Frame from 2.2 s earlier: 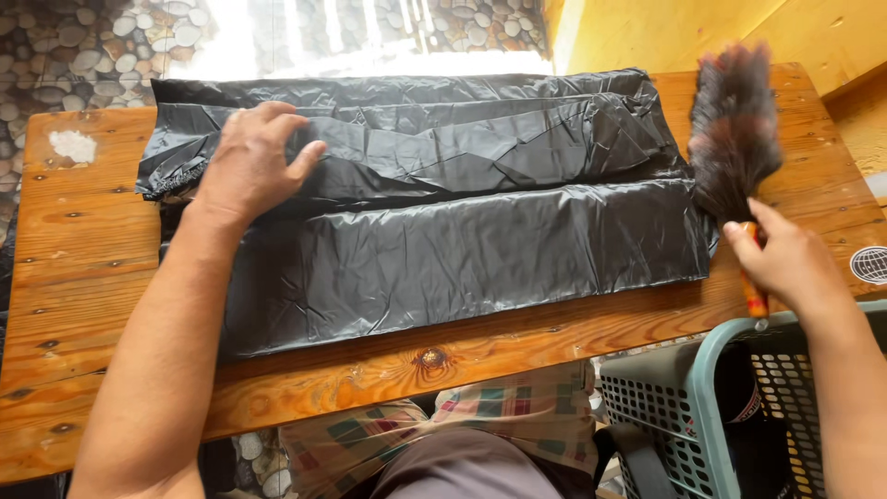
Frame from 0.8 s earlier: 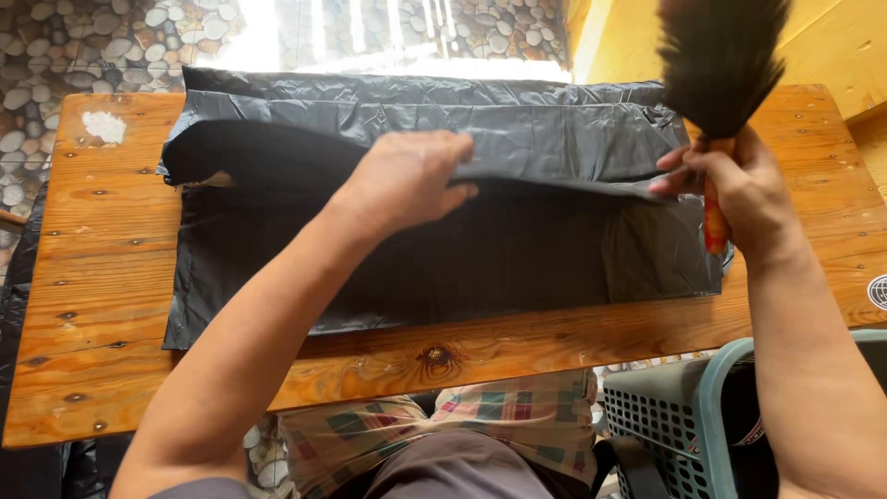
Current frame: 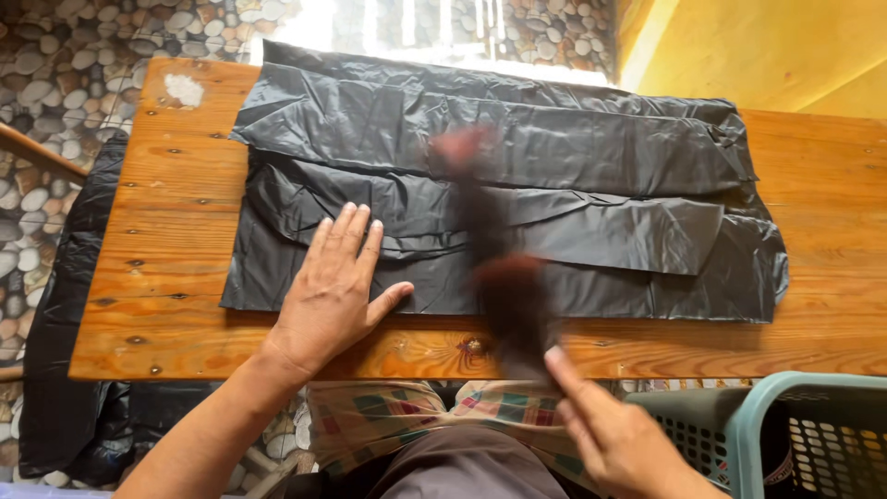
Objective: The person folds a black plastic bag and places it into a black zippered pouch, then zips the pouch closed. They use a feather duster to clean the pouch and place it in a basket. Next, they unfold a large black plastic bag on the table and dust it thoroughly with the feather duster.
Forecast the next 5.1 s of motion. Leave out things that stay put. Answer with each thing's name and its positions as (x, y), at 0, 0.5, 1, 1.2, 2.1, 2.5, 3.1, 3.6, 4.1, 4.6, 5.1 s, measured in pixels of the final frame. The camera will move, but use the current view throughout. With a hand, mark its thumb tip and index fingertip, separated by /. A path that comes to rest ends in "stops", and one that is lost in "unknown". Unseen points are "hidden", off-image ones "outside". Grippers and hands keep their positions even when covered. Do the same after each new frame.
feather duster with orange handle: (510, 291) (528, 248) (594, 258) (444, 303) (573, 286) (480, 264) (683, 251) (628, 294) (651, 302) (856, 287) (859, 264)
left hand: (413, 285)/(376, 225) (405, 289)/(377, 231) (407, 289)/(379, 232) (396, 292)/(372, 247) (361, 275)/(337, 227) (337, 222)/(328, 200) (334, 204)/(307, 208) (449, 131)/(441, 94) (479, 120)/(465, 92) (487, 109)/(471, 113) (481, 216)/(492, 219)
right hand: (575, 405)/(569, 348) (562, 381)/(553, 321) (619, 383)/(622, 332) (553, 396)/(540, 335) (636, 406)/(638, 348) (559, 370)/(553, 322) (687, 354)/(692, 319) (659, 419)/(662, 367) (660, 442)/(665, 386) (811, 411)/(794, 388) (842, 399)/(834, 370)

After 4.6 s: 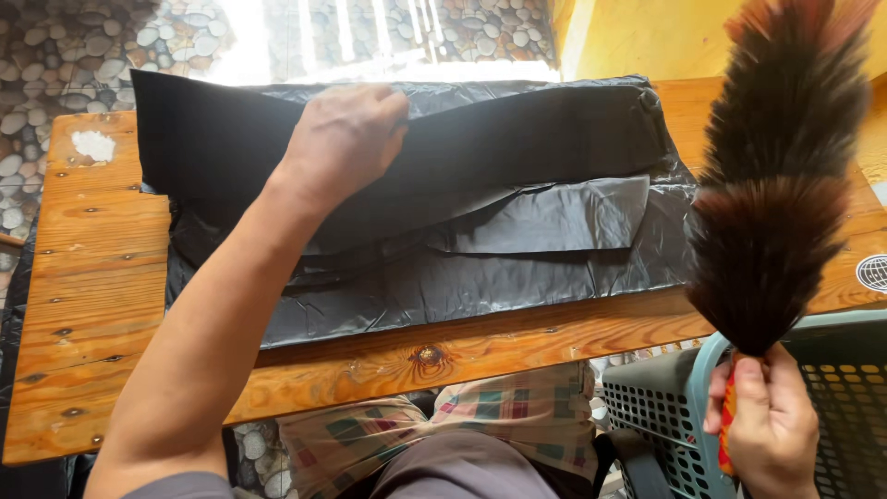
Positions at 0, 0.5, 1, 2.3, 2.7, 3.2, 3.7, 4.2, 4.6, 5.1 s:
black plastic sheet: (423, 205) (418, 214) (419, 211) (399, 208) stops
feather duster with orange handle: (766, 236) (762, 215) (656, 298) (357, 240) (515, 224) (501, 208) (259, 258) (287, 249) (744, 220) (743, 202)
left hand: (396, 121)/(381, 128) (405, 227)/(416, 228) (391, 246)/(401, 232) (329, 298)/(281, 245) (323, 294)/(276, 248) (323, 293)/(277, 247) (314, 299)/(270, 250) (318, 293)/(273, 247) (319, 294)/(275, 250) (222, 172)/(156, 135)
right hand: (745, 360)/(731, 341) (768, 344)/(760, 317) (754, 414)/(737, 352) (409, 358)/(394, 296) (568, 329)/(565, 273) (543, 320)/(545, 267) (352, 344)/(335, 300) (402, 372)/(381, 308) (733, 281)/(740, 296) (718, 301)/(713, 285)

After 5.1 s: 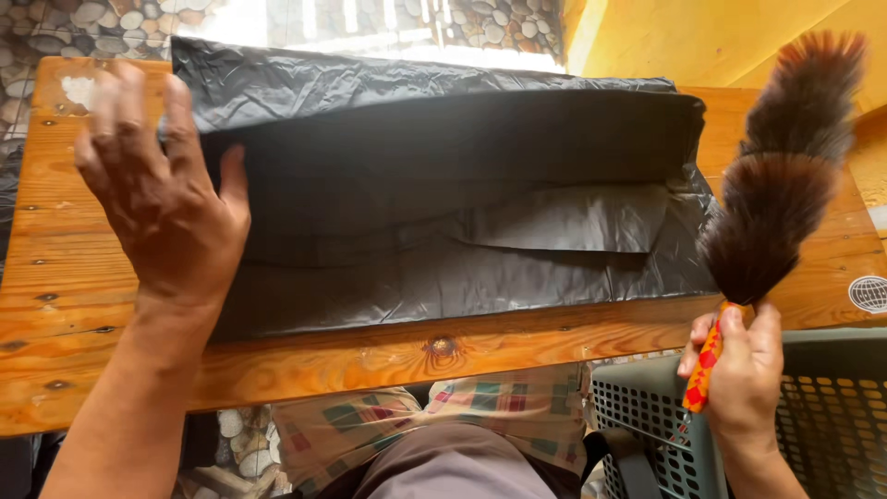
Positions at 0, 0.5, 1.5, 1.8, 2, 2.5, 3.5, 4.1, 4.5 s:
black plastic sheet: (437, 194) (451, 193) (443, 193) (444, 192) (441, 193) (461, 193) (451, 191) (447, 194) (463, 170)
feather duster with orange handle: (769, 215) (416, 228) (761, 241) (762, 229) (765, 216) (547, 231) (711, 236) (741, 178) (840, 181)
left hand: (242, 136)/(178, 87) (240, 220)/(213, 179) (351, 225)/(347, 215) (350, 171)/(344, 187) (348, 103)/(335, 100) (298, 144)/(288, 122) (341, 261)/(322, 185) (366, 284)/(368, 302) (343, 220)/(352, 247)
right hand: (733, 311)/(728, 294) (454, 359)/(454, 292) (733, 338)/(734, 336) (724, 329)/(726, 298) (708, 333)/(724, 287) (537, 356)/(547, 295) (669, 318)/(692, 279) (692, 282)/(701, 283) (778, 261)/(787, 264)

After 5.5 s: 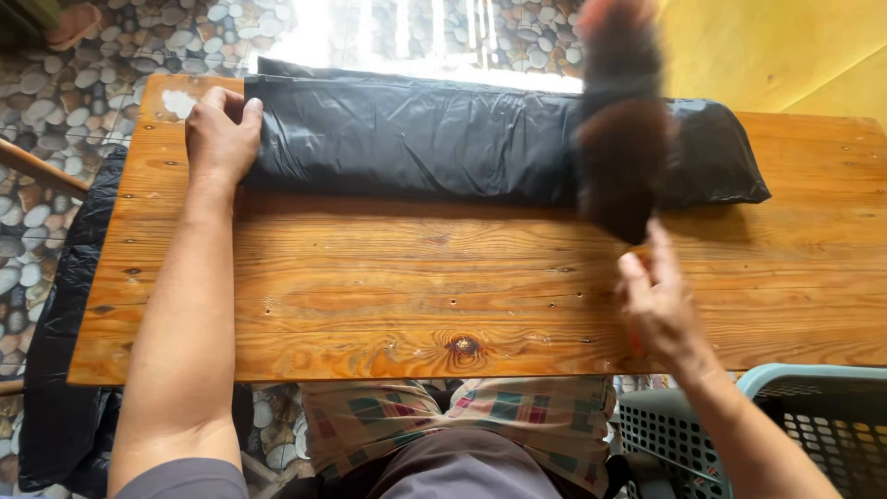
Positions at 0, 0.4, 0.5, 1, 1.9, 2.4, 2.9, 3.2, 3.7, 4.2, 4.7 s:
black plastic sheet: (492, 143) (497, 144) (497, 142) (492, 147) (494, 146) (497, 146) (496, 184) (506, 181) (520, 179) stops
feather duster with orange handle: (621, 146) (454, 189) (394, 215) (744, 223) (840, 174) (835, 180) stops
left hand: (255, 101)/(246, 113) (262, 104)/(249, 114) (264, 107)/(249, 117) (268, 108)/(253, 116) (271, 106)/(257, 108) (260, 100)/(251, 109) (272, 126)/(261, 140) (272, 126)/(261, 137) (277, 124)/(263, 139) (445, 185)/(433, 127) (372, 137)/(349, 97)
right hand: (626, 261)/(650, 218) (457, 321)/(459, 263) (443, 325)/(437, 270) (699, 294)/(719, 260) (830, 249)/(840, 251) (728, 143)/(746, 163) (755, 197)/(782, 188) (599, 172)/(611, 131) (596, 167)/(601, 142) (597, 169)/(602, 142) (637, 152)/(643, 125)

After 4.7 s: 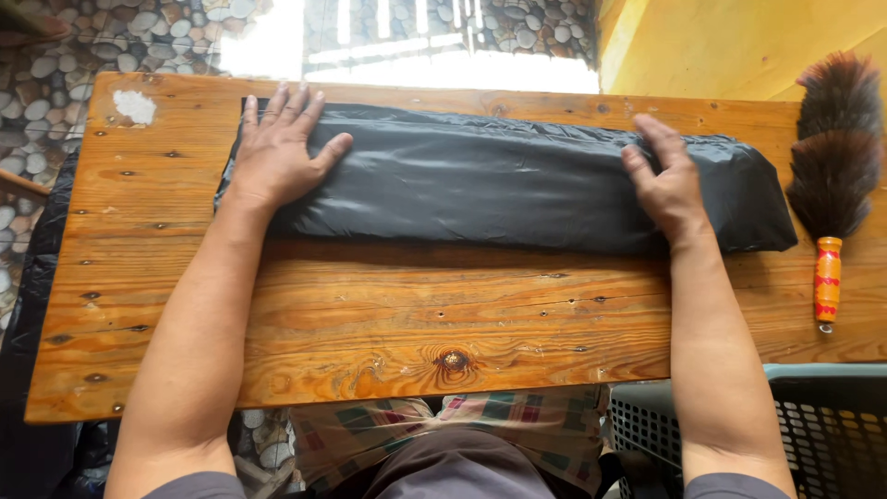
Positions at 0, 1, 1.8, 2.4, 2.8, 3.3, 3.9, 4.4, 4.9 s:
black plastic sheet: (502, 180) (504, 195) (506, 218) (505, 129) (511, 219) stops
feather duster with orange handle: (834, 183) (834, 183) (834, 183) (834, 183) (834, 183) (834, 183) (725, 227) (288, 311) (289, 332)
left hand: (349, 140)/(323, 94) (329, 154)/(308, 121) (316, 167)/(306, 129) (260, 130)/(263, 157) (291, 259)/(297, 257) (327, 224)/(296, 172) (298, 203)/(261, 153) (259, 187)/(236, 145) (242, 195)/(210, 130)
right hand: (630, 151)/(636, 121) (652, 186)/(667, 142) (687, 188)/(697, 147) (768, 171)/(788, 96) (711, 274)/(704, 245) unknown

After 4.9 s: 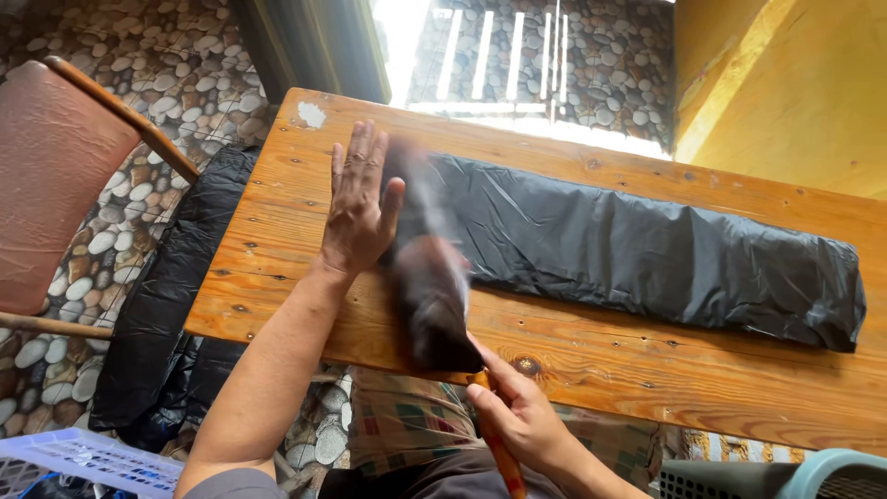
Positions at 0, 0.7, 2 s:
feather duster with orange handle: (432, 284) (678, 270) (636, 255)
left hand: (397, 185)/(383, 135) (438, 202)/(419, 150) (539, 214)/(524, 154)
right hand: (478, 386)/(480, 332) (601, 392)/(606, 347) (579, 389)/(575, 329)

